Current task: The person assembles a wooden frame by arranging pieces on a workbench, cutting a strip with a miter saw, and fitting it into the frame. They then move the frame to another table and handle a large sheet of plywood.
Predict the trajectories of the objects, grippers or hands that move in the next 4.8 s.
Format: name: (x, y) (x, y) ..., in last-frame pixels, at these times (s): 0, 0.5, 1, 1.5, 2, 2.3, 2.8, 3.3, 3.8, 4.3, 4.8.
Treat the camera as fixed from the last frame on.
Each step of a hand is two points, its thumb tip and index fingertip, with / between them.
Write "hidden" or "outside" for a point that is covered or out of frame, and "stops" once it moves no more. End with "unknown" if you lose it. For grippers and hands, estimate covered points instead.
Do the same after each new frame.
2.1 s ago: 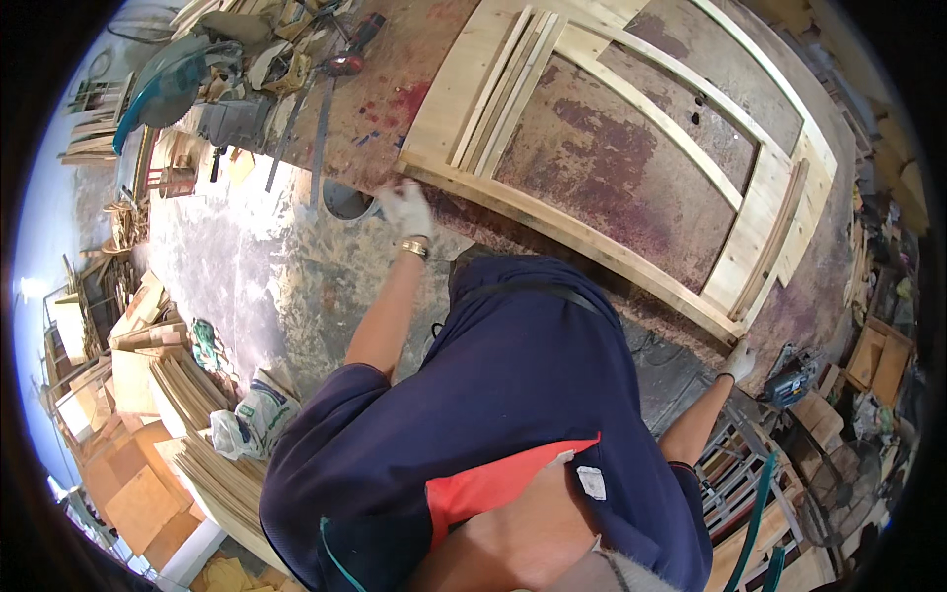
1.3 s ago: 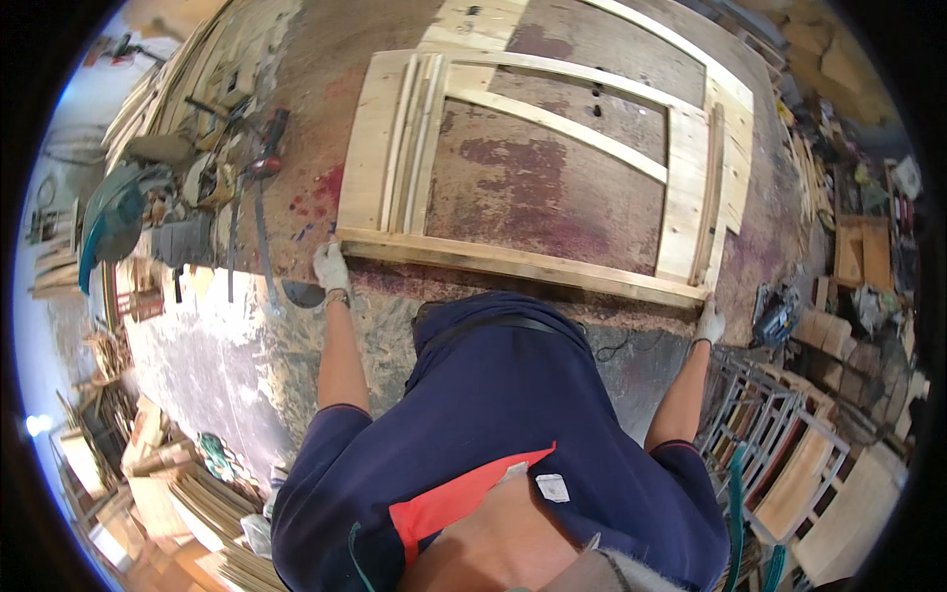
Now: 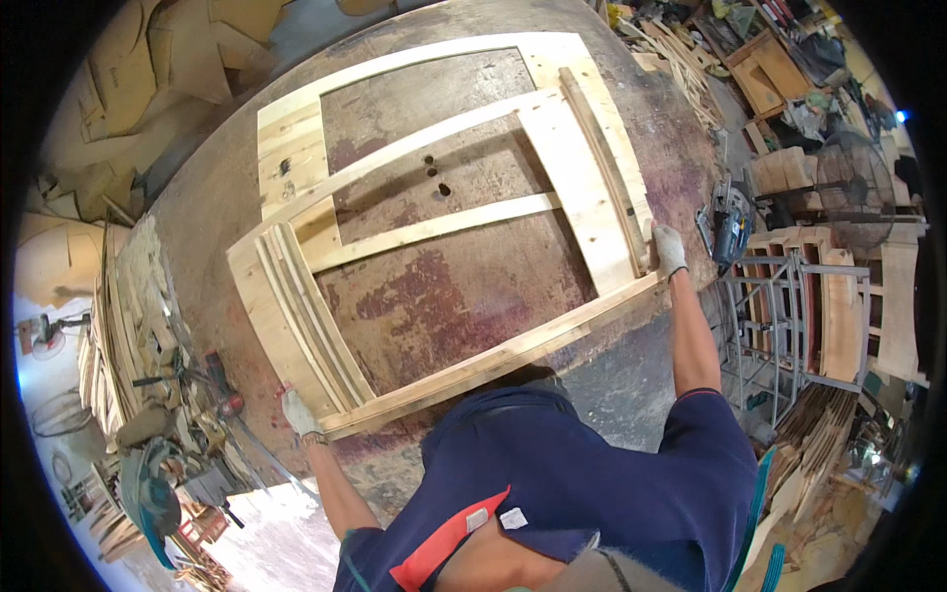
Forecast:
wooden frame with loose wood strips: (436, 244) (434, 141) (435, 148) (438, 146) (450, 197) (475, 258) (502, 272) (513, 265) (526, 277) (502, 283) (539, 271)
plain wooden frame: (432, 145) (432, 145) (432, 145) (438, 148) (449, 201) (474, 259) (500, 273) (511, 266) (514, 271) (503, 276) (537, 272)
left hand: (282, 381)/(291, 379) (251, 235)/(266, 244) (261, 226)/(261, 247) (260, 243)/(265, 252) (273, 301)/(273, 316) (278, 334)/(275, 333) (430, 267)/(423, 257) (424, 281)/(418, 276) (396, 386)/(404, 378) (419, 353)/(441, 332) (436, 320)/(458, 308)
right hand: (653, 220)/(646, 231) (641, 130)/(637, 141) (636, 136)/(635, 147) (628, 147)/(639, 154) (640, 211)/(648, 216) (650, 281)/(655, 289) (650, 338)/(654, 339) (665, 318)/(661, 326) (665, 324)/(652, 334) (664, 319)/(645, 329) (652, 319)/(640, 323)

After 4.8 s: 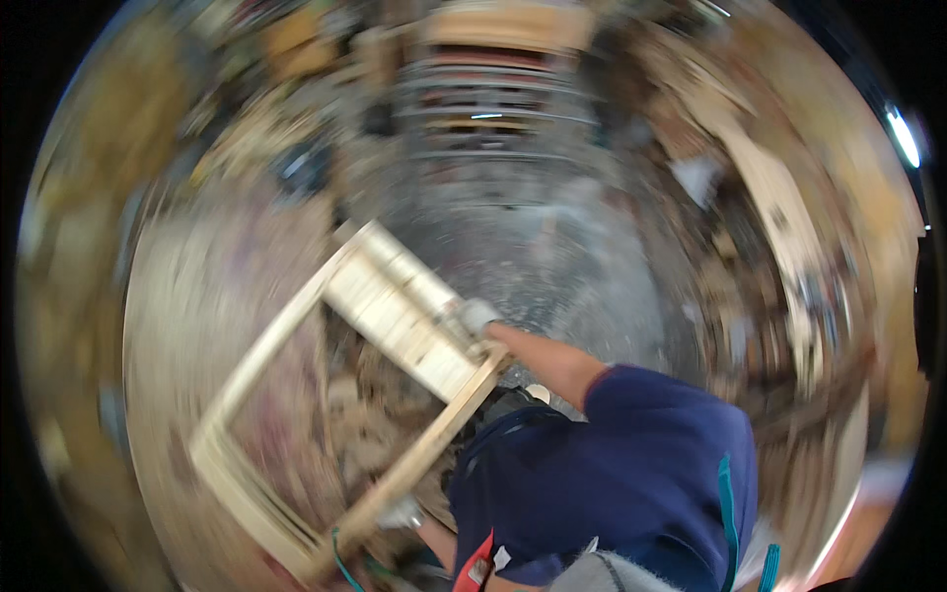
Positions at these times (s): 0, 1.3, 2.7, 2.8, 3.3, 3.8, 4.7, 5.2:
wooden frame with loose wood strips: (352, 400) (366, 417) (417, 392) (424, 370) (528, 316) (613, 292) (659, 184) (661, 142)
plain wooden frame: (354, 401) (375, 429) (418, 392) (426, 370) (516, 318) (596, 300) (648, 202) (648, 161)
left hand: (361, 495)/(365, 473) (392, 534)/(397, 516) (350, 415)/(359, 412) (349, 397)/(357, 395) (392, 333)/(393, 330) (457, 277)/(476, 281) (558, 162)/(572, 170) (572, 121)/(581, 130)
right hand: (444, 306)/(460, 315) (425, 267)/(434, 285) (544, 307)/(545, 326) (565, 312)/(563, 331) (680, 358)/(665, 373) (736, 380)/(721, 391) (764, 287)/(750, 294) (753, 215)/(743, 225)

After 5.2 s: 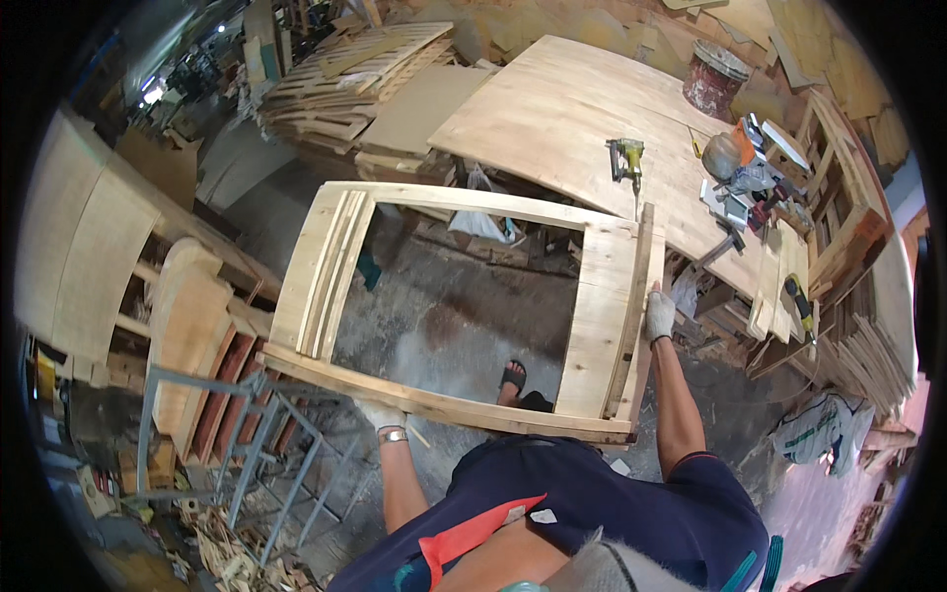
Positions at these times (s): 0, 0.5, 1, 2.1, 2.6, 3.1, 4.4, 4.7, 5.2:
wooden frame with loose wood strips: (466, 303) (461, 204) (480, 147) (520, 171) (544, 123) (561, 107) (614, 73) (606, 62) (611, 63)
plain wooden frame: (466, 308) (461, 209) (479, 151) (519, 175) (543, 126) (558, 111) (612, 76) (605, 65) (609, 67)
left hand: (345, 392)/(363, 377) (337, 296)/(355, 287) (370, 186)/(387, 185) (448, 146)/(461, 154) (453, 128)/(467, 134) (459, 127)/(472, 132) (554, 106)/(545, 101) (568, 86)/(560, 85) (543, 80)/(542, 95)
right hand: (656, 281)/(648, 305) (640, 228)/(631, 253) (639, 234)/(623, 253) (622, 336)/(607, 338) (670, 227)/(653, 241) (685, 183)/(673, 200) (696, 116)/(703, 120) (701, 156)/(706, 161) (689, 167)/(694, 173)

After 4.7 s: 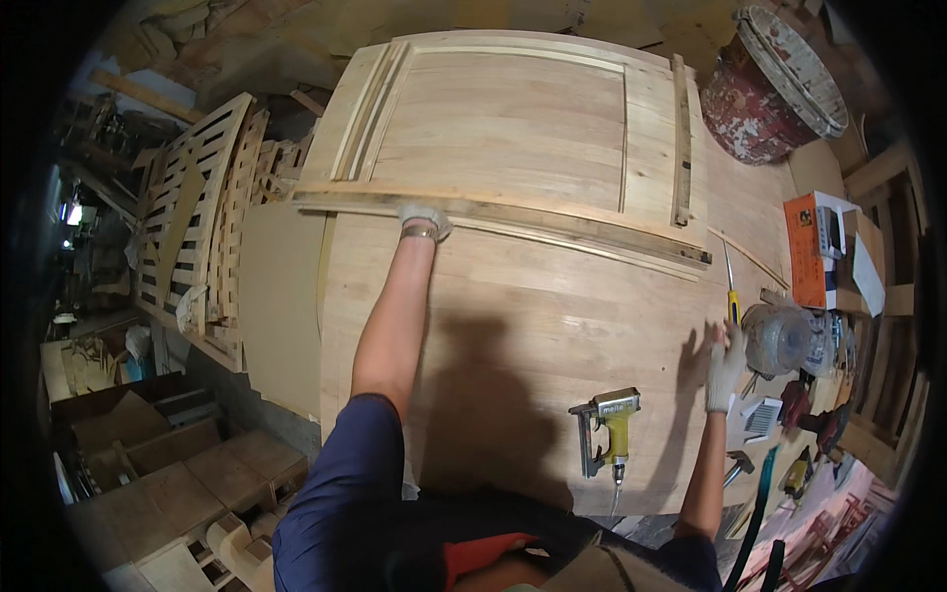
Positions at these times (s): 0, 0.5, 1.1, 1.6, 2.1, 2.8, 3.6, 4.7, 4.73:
wooden frame with loose wood strips: (503, 130) (508, 95) stops
plain wooden frame: (503, 139) (507, 105) stops
yellow-handled screwdriver: (732, 293) (732, 293) (732, 293) (719, 323) (673, 325) (688, 298) (686, 478) hidden hidden
left hand: (446, 188)/(430, 177) (398, 184)/(410, 202) (432, 430)/(413, 407) (435, 437)/(412, 416) (433, 434)/(412, 413) (437, 434)/(415, 412) (459, 433)/(434, 408) (388, 531)/(395, 529) (384, 528)/(392, 525)
right hand: (723, 327)/(730, 319) (700, 389)/(708, 379) (712, 329)/(732, 320) (690, 318)/(693, 329) (659, 321)/(662, 328) (671, 297)/(671, 299) (541, 429)/(566, 409) (379, 414)/(382, 405) (376, 412)/(380, 403)

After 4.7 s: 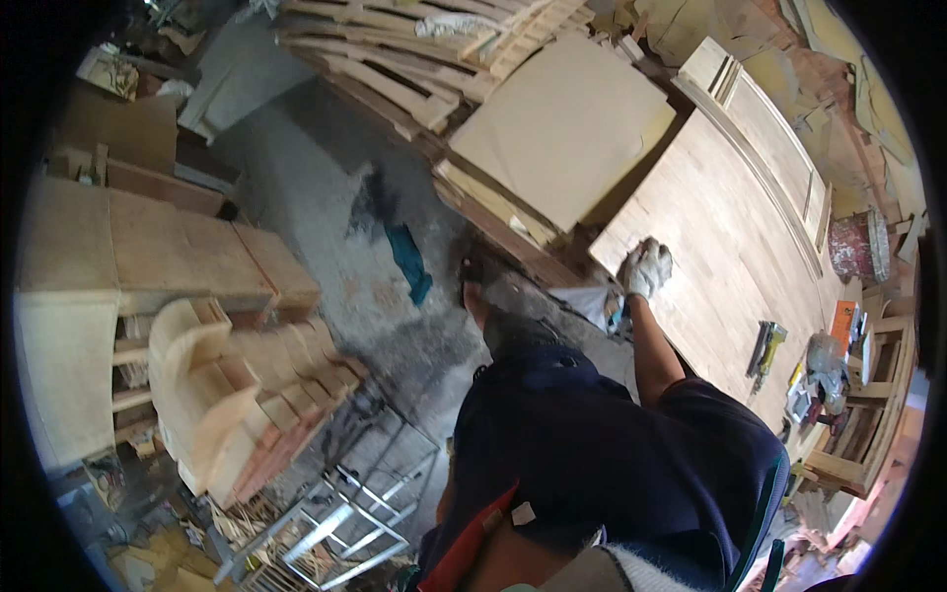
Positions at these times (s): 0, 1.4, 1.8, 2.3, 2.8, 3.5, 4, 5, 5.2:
left hand: (440, 405)/(440, 407) (381, 132)/(379, 132) (408, 24)/(401, 22) (423, 8)/outside outside/(406, 4) outside/(402, 9) outside/(409, 2) (401, 9)/(393, 6) (396, 5)/(385, 0)
right hand: (642, 249)/(650, 244) (614, 239)/(658, 245) (604, 245)/(654, 250) (604, 253)/(656, 259) (608, 254)/(657, 261) (604, 249)/(654, 259) (611, 262)/(660, 266) (617, 272)/(665, 275) (608, 257)/(654, 266)

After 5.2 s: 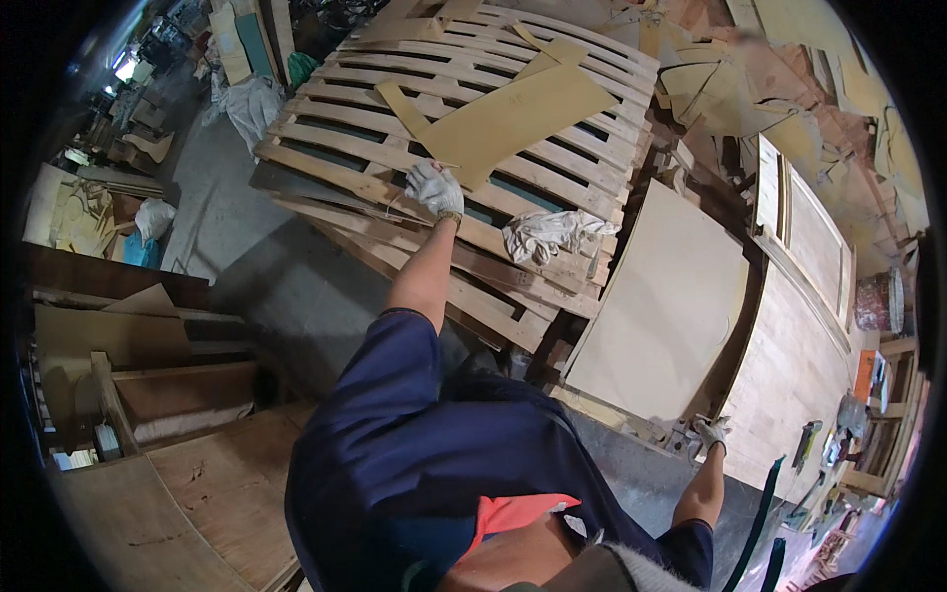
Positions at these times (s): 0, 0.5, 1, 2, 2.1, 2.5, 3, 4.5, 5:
large thin beige sheet: (661, 303) (661, 303) (661, 303) (661, 303) (661, 303) (661, 303) (661, 303) (683, 320) (729, 325)
left hand: (444, 169)/(427, 163) (462, 168)/(454, 166) (450, 162)/(437, 162) (458, 153)/(436, 148) (459, 154)/(437, 148) (458, 156)/(436, 149) (454, 149)/(427, 144) (642, 327)/(641, 320) (686, 336)/(686, 331)
right hand: (698, 422)/(732, 415) (701, 415)/(722, 412) (698, 417)/(707, 412) unknown

